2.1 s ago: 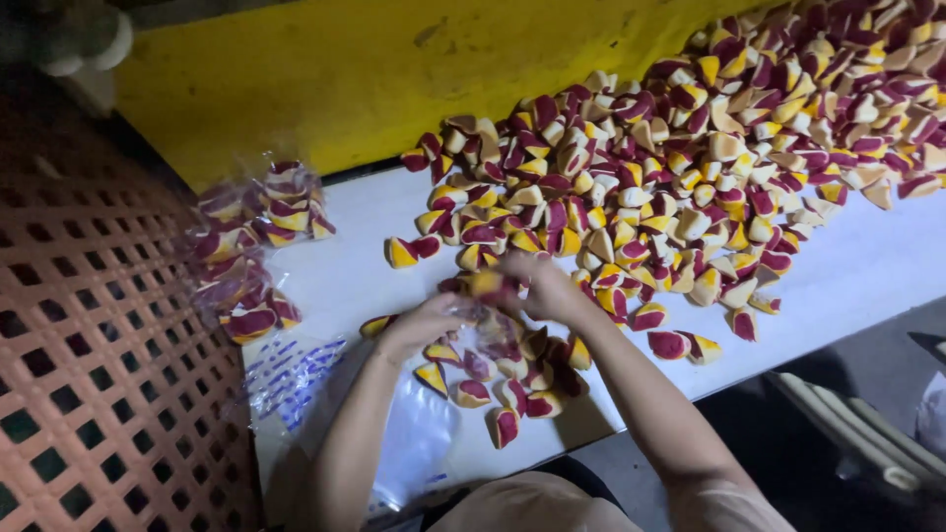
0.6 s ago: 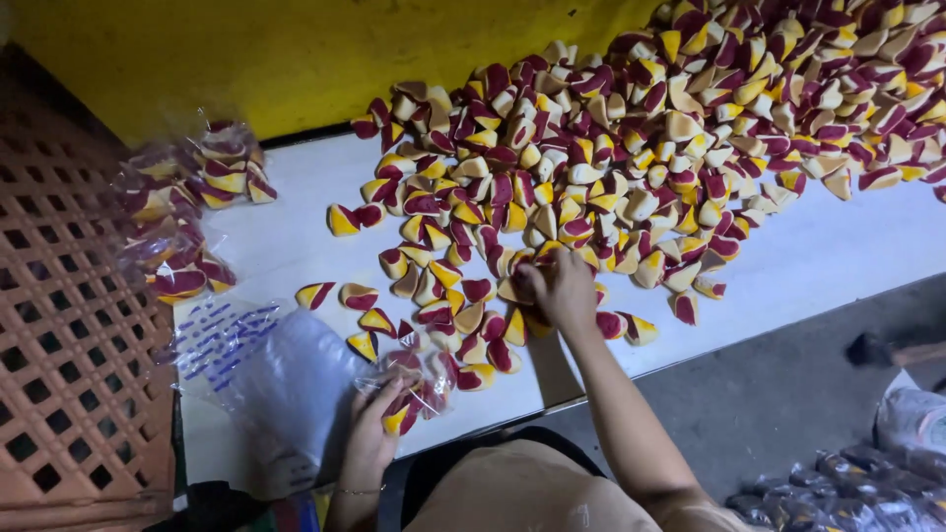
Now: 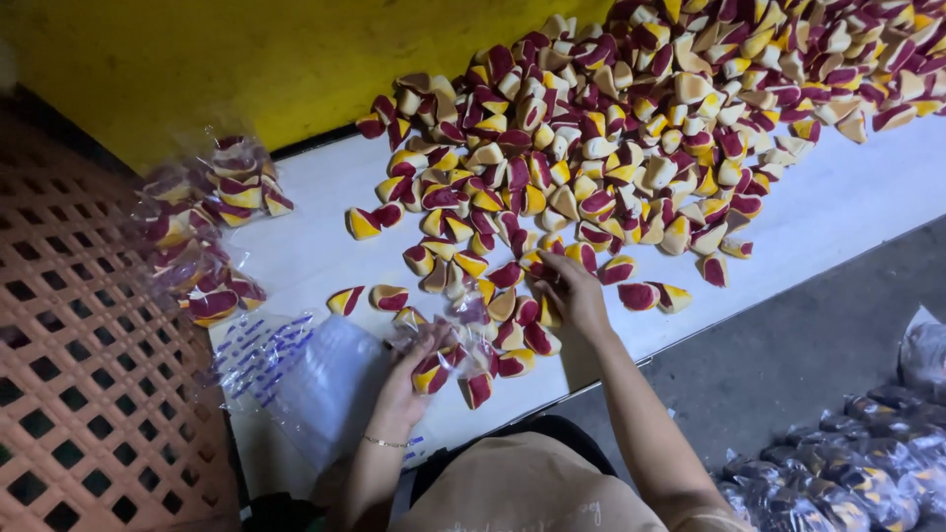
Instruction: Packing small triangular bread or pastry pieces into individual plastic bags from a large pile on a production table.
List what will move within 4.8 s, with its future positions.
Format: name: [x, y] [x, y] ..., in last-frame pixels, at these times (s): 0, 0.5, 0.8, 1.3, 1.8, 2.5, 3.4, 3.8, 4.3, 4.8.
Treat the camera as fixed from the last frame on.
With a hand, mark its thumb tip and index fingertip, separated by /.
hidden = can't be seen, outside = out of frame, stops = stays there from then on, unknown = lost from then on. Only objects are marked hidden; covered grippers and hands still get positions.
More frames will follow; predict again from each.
clear plastic bag: [448, 352] [519, 364] [559, 363] [538, 346] [489, 362] [455, 365] [483, 374] [493, 372] [507, 340] [491, 312]
purple and yellow pastry pieces: [430, 375] [526, 388] [566, 391] [549, 372] [485, 392] [446, 394] [479, 403] [498, 400] [509, 368] [519, 343]
purple and yellow pastry pieces: [541, 270] [506, 349] [547, 346] [521, 334] [454, 368] [425, 360] [452, 372] [465, 376] [476, 342] hidden
purple and yellow pastry pieces: hidden hidden hidden hidden [561, 248] [544, 232] [559, 233] [545, 274] [570, 258] [496, 292]
left hand: [429, 337]/[429, 336] [537, 348]/[512, 321] [592, 368]/[564, 320] [562, 326]/[532, 302] [476, 362]/[470, 343] [441, 368]/[446, 349] [472, 381]/[475, 357] [487, 382]/[485, 353] [501, 340]/[489, 321] [513, 309]/[504, 297]
right hand: [536, 281]/[537, 254] [525, 352]/[517, 341] [560, 344]/[554, 338] [573, 348]/[558, 347] [564, 247]/[547, 246] [535, 242]/[536, 228] [551, 245]/[562, 221] [546, 290]/[544, 271] [563, 268]/[565, 245] [521, 310]/[510, 299]

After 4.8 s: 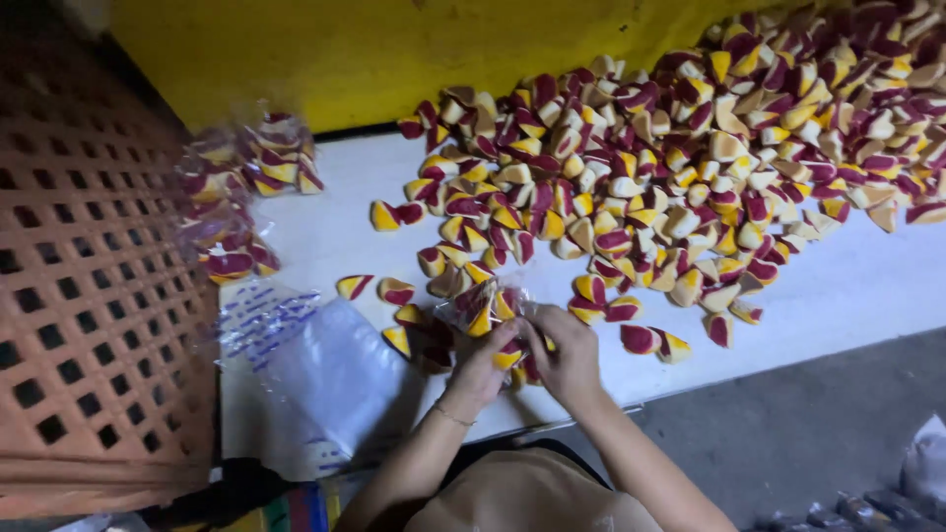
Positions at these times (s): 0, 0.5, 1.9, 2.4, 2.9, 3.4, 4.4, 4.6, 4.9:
clear plastic bag: [491, 322] [375, 296] [280, 206] stops
clear plastic bag: hidden hidden [497, 364] [505, 379] [498, 396] [477, 381] [486, 367] [502, 369] [520, 363]
purple and yellow pastry pieces: [511, 358] [384, 324] hidden hidden hidden hidden hidden hidden hidden
purple and yellow pastry pieces: [500, 304] [378, 297] hidden hidden hidden hidden hidden hidden hidden
purple and yellow pastry pieces: hidden hidden hidden hidden [537, 286] [563, 256] [520, 263] [533, 257] [546, 268]
left hand: [512, 324]/[506, 312] [368, 300]/[352, 252] [492, 370]/[495, 335] [478, 359]/[490, 341] [455, 382]/[475, 366] [433, 360]/[453, 350] [451, 350]/[474, 336] [457, 354]/[478, 339] [492, 344]/[504, 336]
right hand: [520, 325]/[511, 313] [378, 272]/[382, 259] [514, 367]/[514, 361] [560, 318]/[544, 292] [544, 297]/[542, 296] [548, 269]/[571, 255] [518, 285]/[514, 252] [538, 277]/[541, 243] [542, 286]/[538, 262]

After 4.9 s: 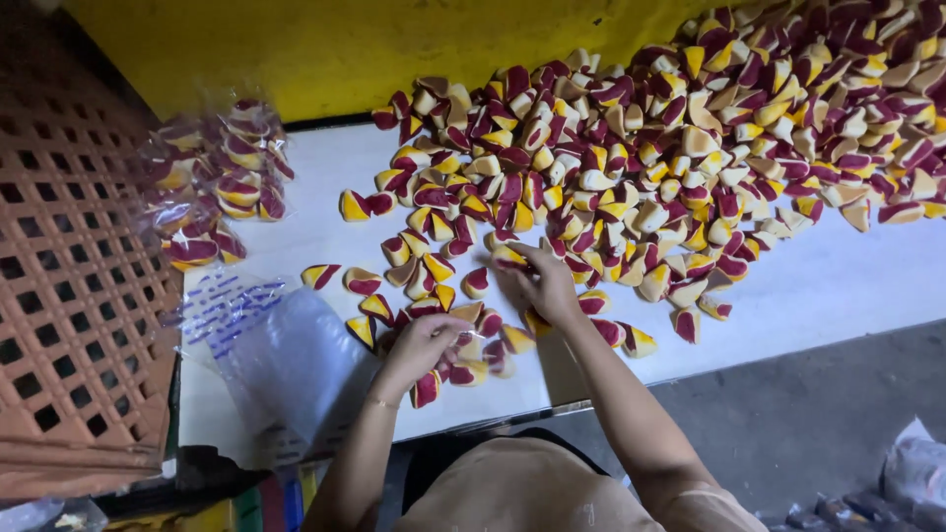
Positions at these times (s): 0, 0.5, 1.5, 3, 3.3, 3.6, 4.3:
clear plastic bag: [479, 352] [511, 354] [368, 351] [420, 357] [410, 346] [385, 344] [372, 337]
purple and yellow pastry pieces: [510, 257] [515, 369] [354, 372] [413, 380] [392, 370] [367, 363] [359, 352]
purple and yellow pastry pieces: hidden hidden [493, 277] [520, 269] [520, 268] [480, 261] [467, 301]
left hand: [450, 332]/[465, 325] [511, 325]/[512, 297] [357, 345]/[358, 336] [415, 342]/[408, 342] [396, 338]/[391, 337] [374, 329]/[371, 324] [365, 319]/[368, 313]
right hand: [506, 275]/[501, 251] [518, 379]/[505, 357] [493, 275]/[499, 272] [515, 286]/[513, 255] [512, 278]/[516, 256] [492, 270]/[492, 244] [470, 313]/[464, 283]

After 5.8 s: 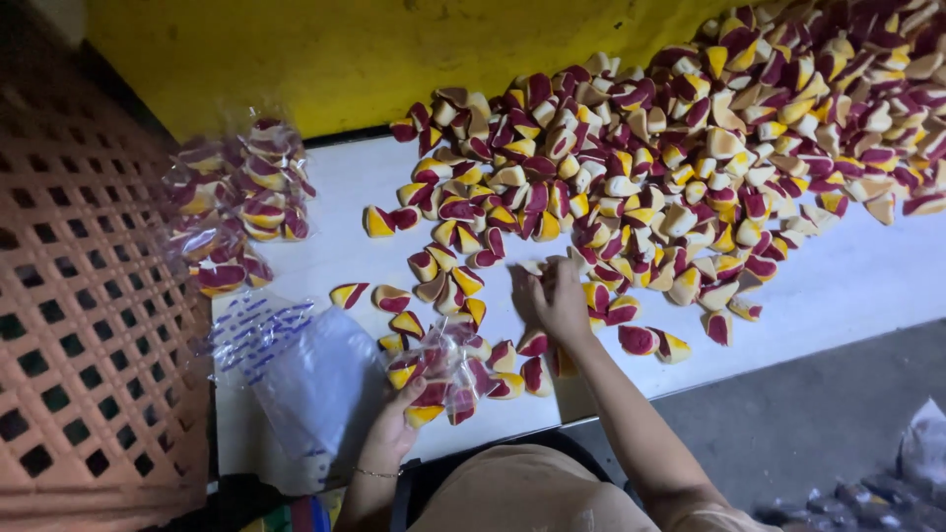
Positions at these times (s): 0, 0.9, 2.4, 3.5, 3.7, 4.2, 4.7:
clear plastic bag: [440, 375] [421, 365] [433, 308] [295, 248] [293, 247] [287, 255] [338, 311]
purple and yellow pastry pieces: [426, 403] [407, 389] [442, 346] hidden hidden hidden hidden
purple and yellow pastry pieces: [404, 371] [392, 354] [426, 320] hidden hidden hidden hidden
left hand: [423, 380]/[422, 350] [404, 368]/[421, 341] [413, 309]/[404, 276] [314, 295]/[298, 282] [300, 265]/[292, 258] [285, 298]/[287, 288] [331, 327]/[339, 316]
right hand: [529, 277]/[541, 265] [555, 268]/[564, 253] [458, 310]/[473, 296] [290, 219]/[279, 192] [295, 204]/[301, 184] [285, 243]/[287, 241] [288, 320]/[305, 285]

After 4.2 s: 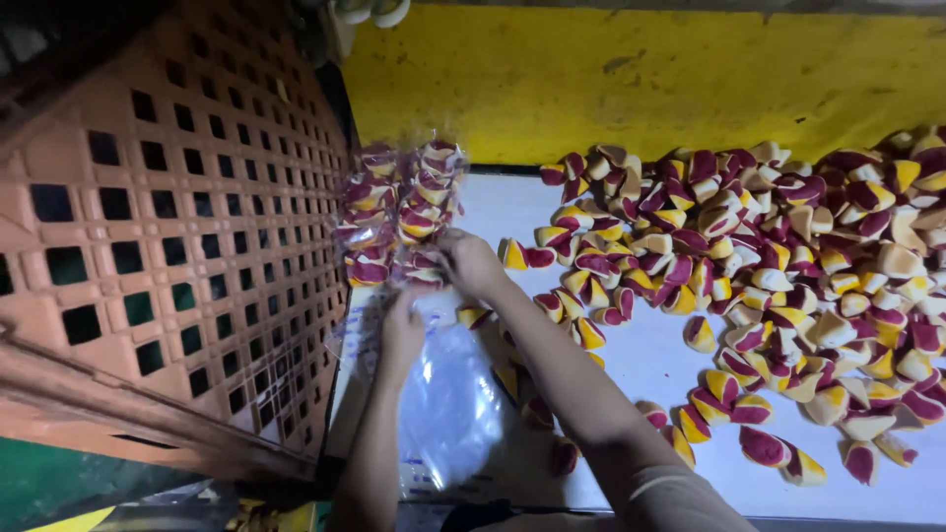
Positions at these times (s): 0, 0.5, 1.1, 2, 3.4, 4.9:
clear plastic bag: [426, 266] [474, 334] [423, 257] [430, 268] stops
clear plastic bag: hidden hidden hidden [584, 441] [599, 462] [572, 437]
purple and yellow pastry pieces: hidden hidden hidden hidden [656, 362] [552, 469]
left hand: [418, 306]/[423, 297] [464, 347]/[471, 338] [394, 322]/[376, 297] [577, 395]/[573, 398] [578, 430]/[593, 421] [557, 439]/[551, 418]
right hand: [434, 257]/[434, 255] [457, 336]/[472, 306] [446, 226]/[442, 227] [595, 433]/[589, 451] [660, 371]/[656, 351] [677, 363]/[681, 355]

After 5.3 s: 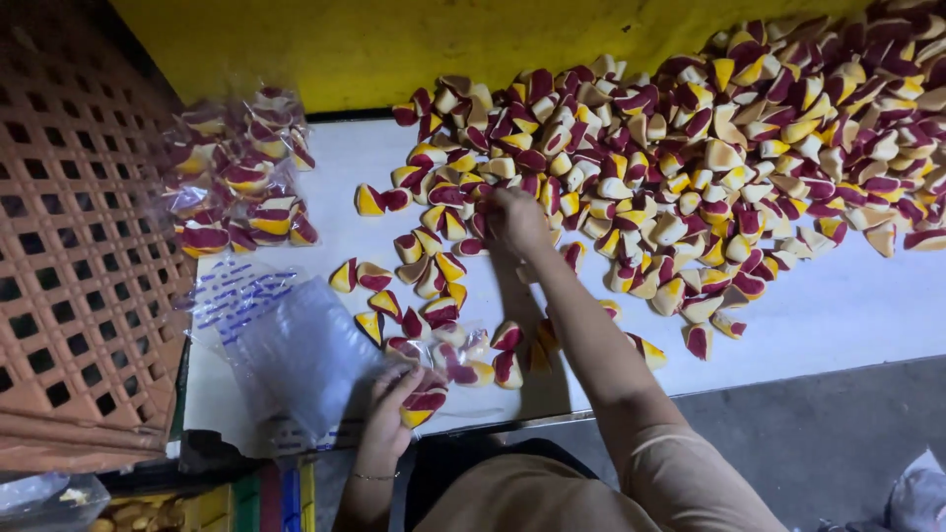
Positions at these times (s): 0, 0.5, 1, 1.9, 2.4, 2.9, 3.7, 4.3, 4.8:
clear plastic bag: [439, 369] [419, 347] [422, 332] [446, 351] [504, 384] [381, 351] [396, 337] [435, 366] [455, 358]
purple and yellow pastry pieces: [421, 406] [392, 365] [399, 342] [436, 367] [509, 414] [377, 380] [387, 364] [429, 393] [447, 386]
purple and yellow pastry pieces: hidden [529, 266] [564, 290] [553, 262] [494, 374] [357, 341] [371, 324] [404, 355] [424, 346]
left hand: [419, 375]/[415, 363] [394, 331]/[406, 335] [396, 303]/[409, 306] [428, 320]/[438, 322] [507, 389]/[508, 352] [375, 354]/[392, 343] [383, 335]/[405, 329] [419, 364]/[441, 358] [439, 350]/[441, 343]
right hand: [498, 213]/[491, 200] [531, 273]/[524, 253] [556, 302]/[574, 274] [551, 277]/[555, 252] [502, 380]/[500, 362] [564, 256]/[550, 252] [526, 282]/[525, 276] [528, 295]/[530, 286] [547, 255]/[552, 242]

